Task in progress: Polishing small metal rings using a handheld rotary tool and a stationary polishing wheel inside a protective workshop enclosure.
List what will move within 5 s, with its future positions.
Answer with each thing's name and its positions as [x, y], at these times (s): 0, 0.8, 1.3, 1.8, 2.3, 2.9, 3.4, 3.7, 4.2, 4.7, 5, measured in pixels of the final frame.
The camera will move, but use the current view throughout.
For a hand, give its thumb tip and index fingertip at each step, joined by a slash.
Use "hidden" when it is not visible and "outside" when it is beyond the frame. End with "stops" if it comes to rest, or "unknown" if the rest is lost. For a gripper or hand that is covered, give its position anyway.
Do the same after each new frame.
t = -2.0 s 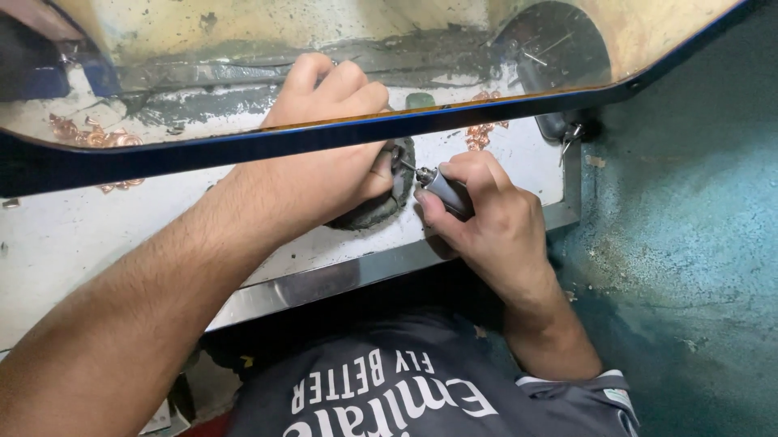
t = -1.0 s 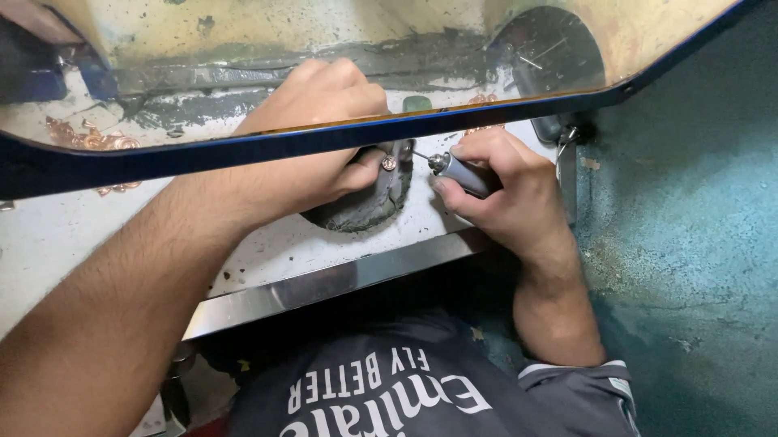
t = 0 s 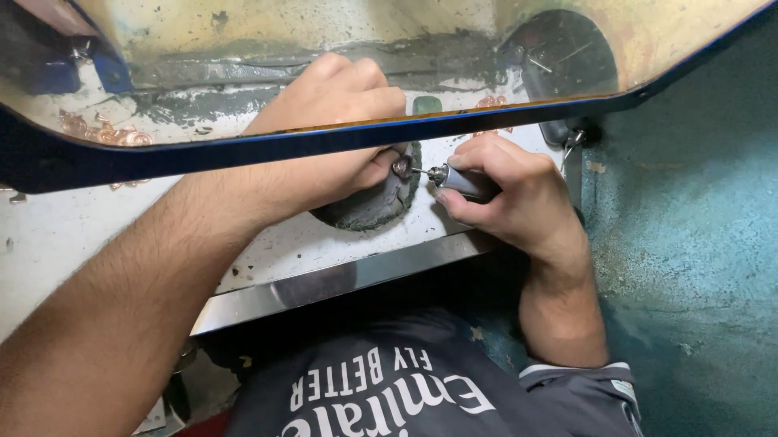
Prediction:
gray handheld rotary tool: [463, 182] [521, 192] [518, 192] [535, 192] [574, 197] [571, 193] [564, 191] [563, 193] [507, 191] [481, 162] [478, 162]
small copper-colored ring: [399, 166] [390, 154] [374, 148] hidden hidden hidden hidden hidden hidden hidden hidden
left hand: [382, 149]/[375, 141] [357, 140]/[399, 132] [356, 125]/[354, 116] [229, 177]/[239, 151] [459, 113]/[472, 138] [462, 94]/[452, 109] [457, 85]/[460, 107] [463, 88]/[452, 110] [406, 167]/[397, 124] [418, 160]/[433, 124] [423, 149]/[439, 121]
right hand: [443, 190]/[456, 167] [504, 192]/[524, 173] [499, 190]/[523, 171] [520, 185]/[542, 167] [588, 176]/[587, 162] [580, 176]/[586, 164] [572, 174]/[580, 165] [574, 175]/[580, 164] [493, 193]/[512, 165] [461, 165]/[491, 138] [459, 166]/[485, 144]

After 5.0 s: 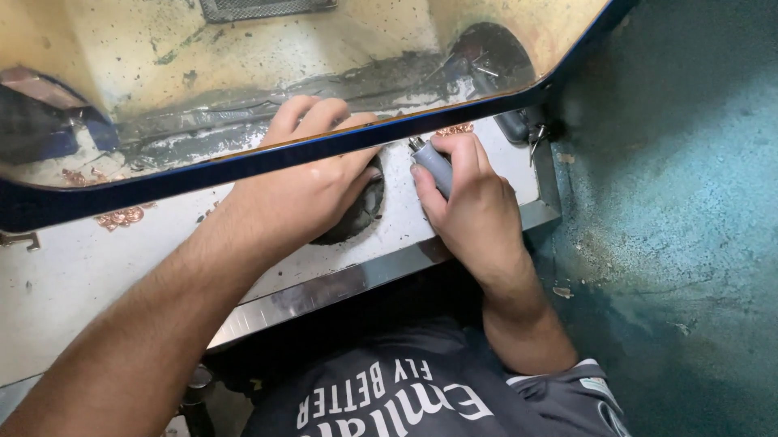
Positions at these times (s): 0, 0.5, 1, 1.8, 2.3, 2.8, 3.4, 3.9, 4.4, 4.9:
gray handheld rotary tool: [435, 166] [441, 189] [423, 194] [419, 197] [413, 198] [419, 199] [417, 195] [419, 205] [413, 206] [424, 183]
small copper-colored ring: [358, 161] [360, 163] [361, 169] [360, 169] [358, 171] [359, 172] [358, 169] [362, 169] [361, 166] [357, 178]
left hand: [372, 160]/[379, 133] [345, 155]/[340, 139] [347, 151]/[341, 149] [336, 155]/[341, 150] [342, 160]/[345, 151] [338, 160]/[349, 136] [336, 158]/[345, 138] [346, 166]/[342, 150] [341, 165]/[340, 152] [341, 171]/[346, 150]
right hand: [418, 172]/[439, 148] [422, 195]/[440, 167] [403, 200]/[421, 173] [404, 207]/[413, 178] [397, 208]/[409, 177] [405, 208]/[415, 182] [406, 205]/[413, 173] [401, 212]/[421, 186] [398, 215]/[416, 185] [403, 190]/[416, 162]

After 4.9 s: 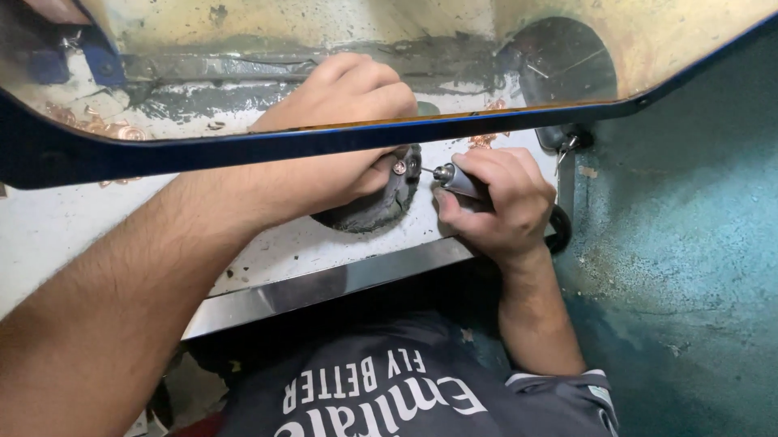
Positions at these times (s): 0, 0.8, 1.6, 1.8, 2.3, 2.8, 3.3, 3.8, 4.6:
gray handheld rotary tool: [464, 182] [458, 180] [455, 180] [453, 181] [455, 181] [461, 182] [460, 182] [480, 180] [527, 181]
left hand: [380, 156]/[393, 135] [386, 145]/[398, 133] [375, 152]/[395, 123] [375, 154]/[393, 123] [377, 151]/[396, 124] [377, 154]/[398, 124] [376, 154]/[398, 124] [380, 154]/[391, 129] [397, 145]/[398, 150]
right hand: [440, 185]/[461, 158] [435, 184]/[450, 160] [430, 186]/[447, 159] [429, 189]/[445, 160] [429, 186]/[447, 159] [441, 183]/[455, 163] [440, 184]/[453, 163] [457, 187]/[482, 160] [502, 174]/[527, 157]

